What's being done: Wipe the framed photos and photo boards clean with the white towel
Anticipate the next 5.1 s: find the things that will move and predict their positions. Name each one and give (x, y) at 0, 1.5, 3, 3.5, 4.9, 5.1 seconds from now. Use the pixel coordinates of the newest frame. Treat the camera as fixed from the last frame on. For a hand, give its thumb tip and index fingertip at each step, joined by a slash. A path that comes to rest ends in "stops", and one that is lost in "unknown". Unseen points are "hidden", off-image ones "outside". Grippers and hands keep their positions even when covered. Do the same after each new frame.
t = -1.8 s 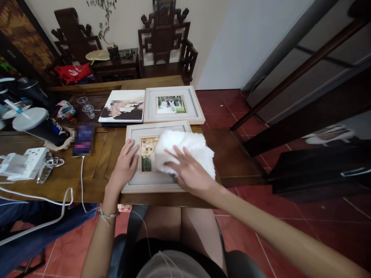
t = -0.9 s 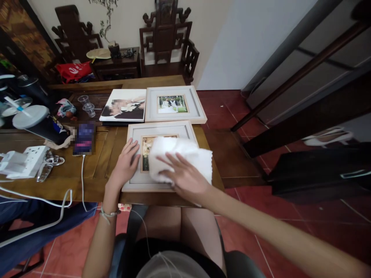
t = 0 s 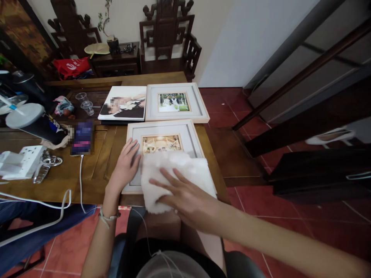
white towel: (176, 179) (158, 143) (186, 106) (181, 124) (198, 126) (185, 128)
left hand: (140, 155)/(142, 145) (134, 151)/(133, 135) (141, 156)/(147, 150) (138, 155)/(146, 152) (133, 155)/(143, 148) (132, 154)/(143, 148)
right hand: (178, 203)/(157, 203) (152, 164)/(139, 164) (191, 131)/(172, 123) (180, 134)/(165, 138) (213, 150)/(187, 144) (188, 143)/(171, 139)

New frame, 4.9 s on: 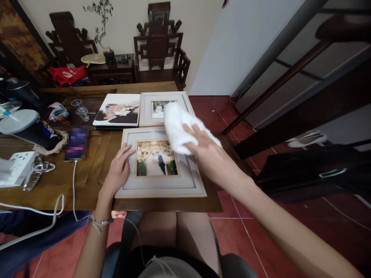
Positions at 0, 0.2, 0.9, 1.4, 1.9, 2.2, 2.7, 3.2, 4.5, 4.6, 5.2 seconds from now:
white towel: (187, 131) (176, 133) (180, 139) (189, 182) (166, 131) (157, 133) (194, 160) (178, 133) (182, 172) (200, 171) (188, 155)
right hand: (201, 152)/(178, 148) (179, 147)/(163, 143) (179, 155)/(164, 146) (201, 206)/(172, 201) (163, 147)/(148, 144) (151, 145)/(140, 146) (195, 182)/(177, 181) (175, 150)/(161, 142) (171, 193)/(160, 196) (199, 193)/(181, 197) (187, 177)/(170, 172)

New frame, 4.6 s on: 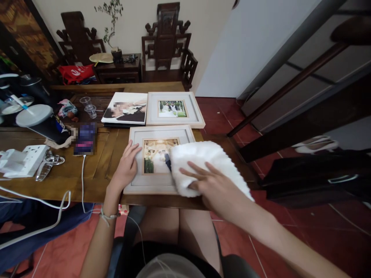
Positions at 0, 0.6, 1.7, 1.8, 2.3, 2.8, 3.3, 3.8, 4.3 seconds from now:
white towel: (207, 169) (195, 154) (181, 170) (182, 152) (185, 166) (178, 134) (174, 181) (160, 139) (213, 167)
left hand: (135, 158)/(144, 149) (133, 160)/(144, 151) (137, 155)/(145, 148) (137, 155)/(146, 148) (140, 155)/(144, 145) (137, 156)/(145, 147) (139, 153)/(142, 143) (135, 152)/(136, 138) (134, 157)/(144, 148)
right hand: (205, 191)/(187, 194) (193, 175)/(176, 170) (182, 191)/(161, 187) (181, 169)/(162, 163) (182, 186)/(162, 181) (167, 152)/(159, 143) (171, 207)/(152, 204) (145, 157)/(137, 154) (202, 191)/(188, 188)

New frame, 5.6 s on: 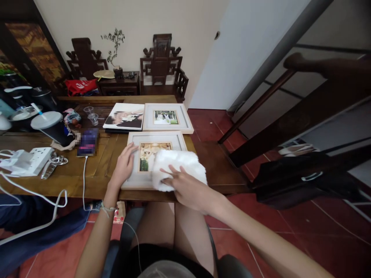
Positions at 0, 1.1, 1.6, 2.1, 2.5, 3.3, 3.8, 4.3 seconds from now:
white towel: (179, 170) (198, 164) (189, 179) (189, 179) (189, 179) (177, 166) (180, 166) (182, 160)
framed wedding photo: (157, 157) (146, 167) (149, 110) (167, 112) stops
left hand: (134, 155)/(140, 148) (118, 181)/(117, 177) (111, 129)/(115, 130) unknown
right hand: (178, 189)/(159, 183) (211, 190)/(194, 189) (204, 114)/(188, 125) (186, 114)/(188, 113) (195, 127)/(196, 123) (188, 148)/(193, 135) (194, 157)/(201, 140) (194, 158)/(194, 150)

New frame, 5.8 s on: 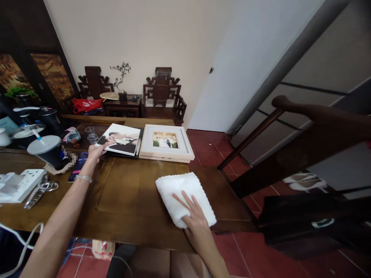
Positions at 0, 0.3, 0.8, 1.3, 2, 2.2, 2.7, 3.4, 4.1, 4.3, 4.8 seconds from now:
white towel: (184, 198) (184, 198) (203, 193) (195, 205) (184, 201) (180, 181) (184, 209) (183, 197) (178, 177) (183, 201) (176, 181)
couple close-up photo board: (119, 139) (114, 139) (112, 197) (153, 215) (153, 200) stops
left hand: (110, 144)/(104, 145) (98, 142)/(97, 141) (70, 182)/(75, 180) (128, 180)/(131, 181) (136, 191)/(129, 174) (136, 196)/(135, 180) (136, 195)/(138, 183) (139, 196)/(138, 181) (136, 195)/(137, 182) stops
right hand: (192, 225)/(181, 227) (192, 224)/(181, 226) (200, 221)/(200, 228) (202, 234)/(193, 239) (190, 228)/(179, 225) (186, 202)/(173, 196) (194, 241)/(177, 239) (184, 224)/(175, 224) (177, 192)/(168, 187) (186, 234)/(174, 229) (180, 198)/(170, 196)

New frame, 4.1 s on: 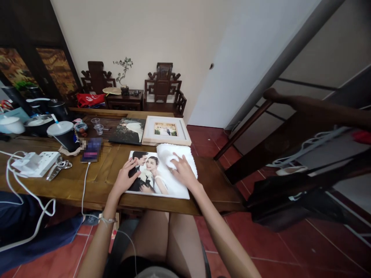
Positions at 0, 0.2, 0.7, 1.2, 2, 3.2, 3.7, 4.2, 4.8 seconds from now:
white towel: (176, 161) (180, 180) (174, 165) (177, 192) (177, 182) (176, 159) (180, 191) (172, 157) (168, 170)
left hand: (140, 171)/(141, 162) (140, 171)/(140, 162) (141, 170)/(141, 161) (141, 167)/(141, 159) (141, 167)/(141, 159) (142, 166)/(142, 157) (142, 164)/(141, 156) stops
right hand: (174, 169)/(167, 166) (182, 199)/(172, 195) (177, 173)/(169, 172) (183, 214)/(172, 212) (179, 200)/(168, 197) (175, 169)/(167, 165) (183, 212)/(172, 210) (169, 163)/(163, 161) (170, 181)/(161, 177)

